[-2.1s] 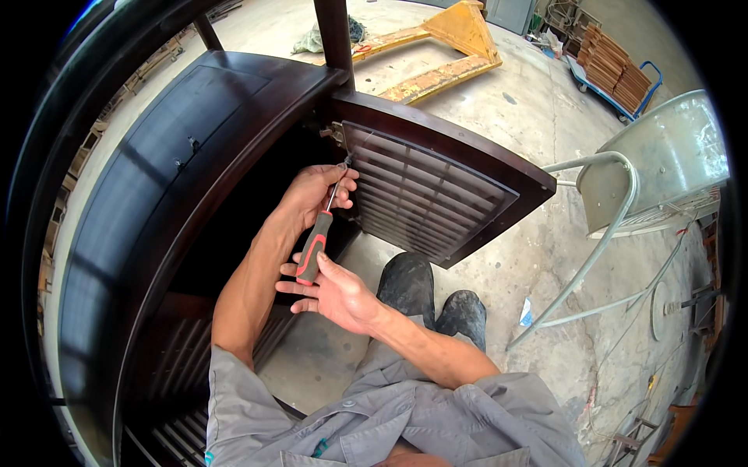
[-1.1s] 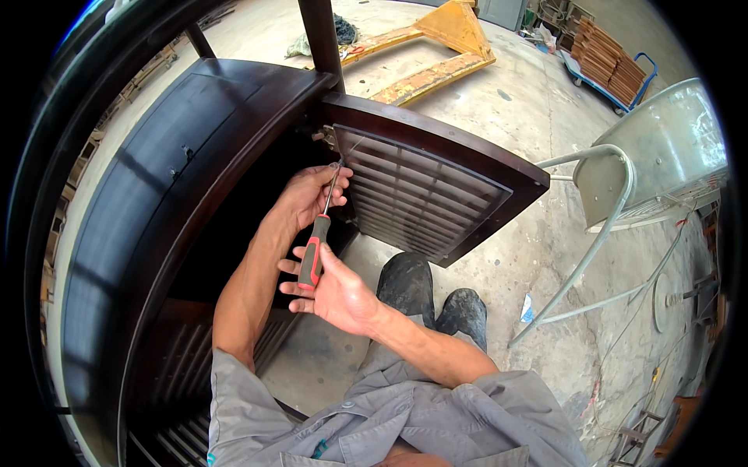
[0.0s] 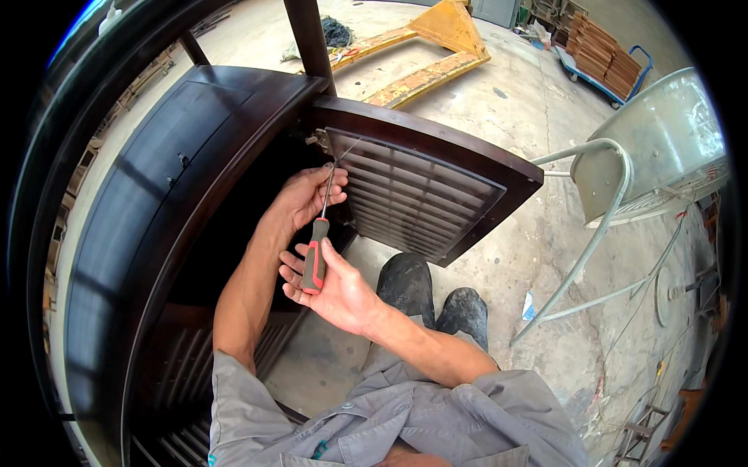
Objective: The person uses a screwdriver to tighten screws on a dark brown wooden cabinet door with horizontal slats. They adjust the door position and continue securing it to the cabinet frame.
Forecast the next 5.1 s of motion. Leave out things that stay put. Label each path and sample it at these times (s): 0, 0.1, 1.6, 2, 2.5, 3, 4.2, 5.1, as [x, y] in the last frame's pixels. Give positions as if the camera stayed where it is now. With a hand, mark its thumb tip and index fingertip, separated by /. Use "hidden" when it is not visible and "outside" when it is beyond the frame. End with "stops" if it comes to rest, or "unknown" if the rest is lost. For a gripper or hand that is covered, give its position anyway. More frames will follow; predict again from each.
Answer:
red and gray screwdriver: [318, 239] [318, 240] [535, 151] [524, 144] [524, 145] [523, 146] [526, 148] [545, 156]
small metal clip with screw: [335, 163] [335, 163] [335, 164] [337, 164] [336, 164] [335, 165] [146, 195] hidden
left hand: [328, 165]/[342, 172] [328, 165]/[341, 173] [332, 163]/[340, 169] [331, 162]/[339, 163] [330, 164]/[337, 166] [332, 164]/[338, 167] [153, 189]/[149, 189] [304, 208]/[312, 175]
right hand: [325, 241]/[300, 249] [326, 241]/[300, 249] [510, 170]/[522, 165] [512, 154]/[520, 150] [512, 158]/[519, 149] [512, 158]/[519, 149] [513, 159]/[520, 155] [521, 169]/[525, 160]

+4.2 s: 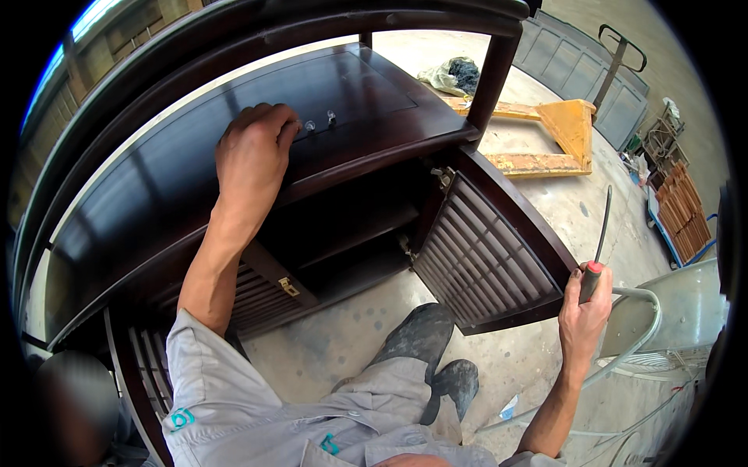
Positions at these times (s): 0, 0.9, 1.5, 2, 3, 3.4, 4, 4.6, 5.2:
red and gray screwdriver: [593, 270] [604, 283] [439, 369] [440, 361] [437, 358] [442, 359] [437, 352] [437, 353] [440, 358]
dark brown slatted cabinet door: [489, 249] [496, 255] [502, 267] [504, 270] [497, 259] stops
left hand: [293, 124]/[289, 121] [421, 225]/[447, 205] [514, 258]/[557, 221] [518, 259]/[560, 223] [487, 300]/[498, 288] [462, 343]/[457, 344] [460, 334]/[459, 342] stops
right hand: [579, 274]/[586, 273] [582, 285]/[588, 279] [431, 372]/[431, 373] [440, 362]/[434, 358] [439, 357]/[431, 352] [435, 358]/[437, 360] [429, 358]/[425, 359] [429, 364]/[422, 364] [425, 364]/[421, 366]

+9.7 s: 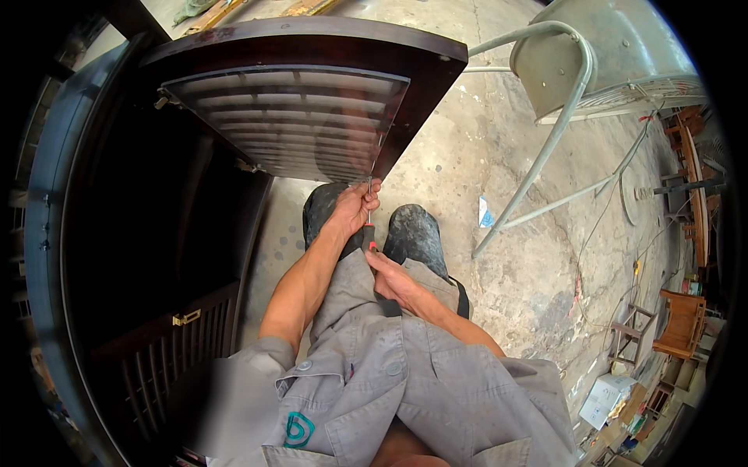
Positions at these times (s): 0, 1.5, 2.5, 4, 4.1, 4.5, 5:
red and gray screwdriver: [368, 232] [406, 245] [415, 239] [280, 224] [275, 225] [275, 227] [270, 226]
small metal clip with screw: [370, 177] [374, 179] [94, 184] [46, 221] stops
left hand: [367, 183]/[377, 182] [370, 181]/[374, 181] [101, 197]/[94, 178] [274, 187]/[282, 184] stops
right hand: [370, 250]/[356, 252] [389, 264]/[394, 265] [400, 260]/[403, 262] [275, 227]/[272, 234] [271, 227]/[269, 233] [268, 229]/[267, 233] [263, 229]/[262, 231]

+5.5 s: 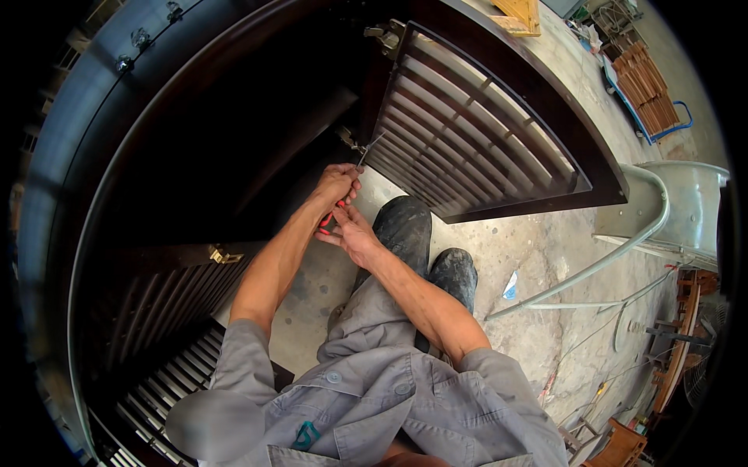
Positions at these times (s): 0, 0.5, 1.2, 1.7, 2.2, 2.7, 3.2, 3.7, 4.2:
clear glass pane: [463, 137] [463, 137] [463, 137] [463, 137] [463, 137] [479, 151] [478, 153] [469, 155] [462, 151]
right hand: [334, 206]/[329, 207] [331, 204]/[326, 205] [330, 203]/[325, 203] [317, 209]/[315, 215] [386, 211]/[408, 203] [529, 194]/[564, 204] [548, 206]/[581, 207] [544, 201]/[544, 192] [542, 190]/[544, 184]

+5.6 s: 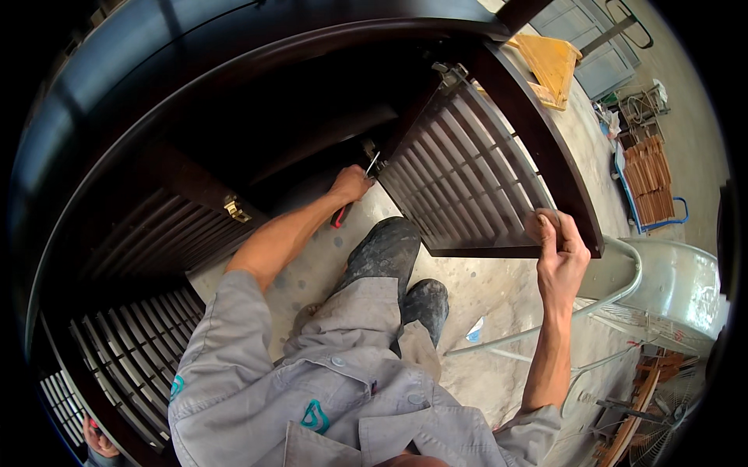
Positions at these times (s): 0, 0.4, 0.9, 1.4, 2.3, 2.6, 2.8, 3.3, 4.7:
red and gray screwdriver: [348, 202] [353, 218] [359, 246] [328, 259] [316, 249] [317, 244] [323, 249] [356, 259] [480, 339]
clear glass pane: [458, 181] [458, 178] [464, 178] [573, 277] [525, 325] [519, 325] [518, 326] [512, 330] [510, 331]
left hand: [372, 180]/[361, 187] [379, 191]/[376, 194] [381, 217]/[379, 221] [354, 229]/[354, 235] [342, 216]/[342, 223] [342, 210]/[343, 218] [350, 212]/[350, 219] [384, 224]/[386, 234] [416, 239]/[419, 225]
right hand: [547, 219]/[543, 214] [547, 217]/[544, 213] [558, 223]/[554, 218] [634, 364]/[632, 360] [545, 367]/[542, 363] [540, 367]/[539, 363] [540, 370]/[539, 368] [536, 378]/[536, 376] [474, 331]/[482, 324]

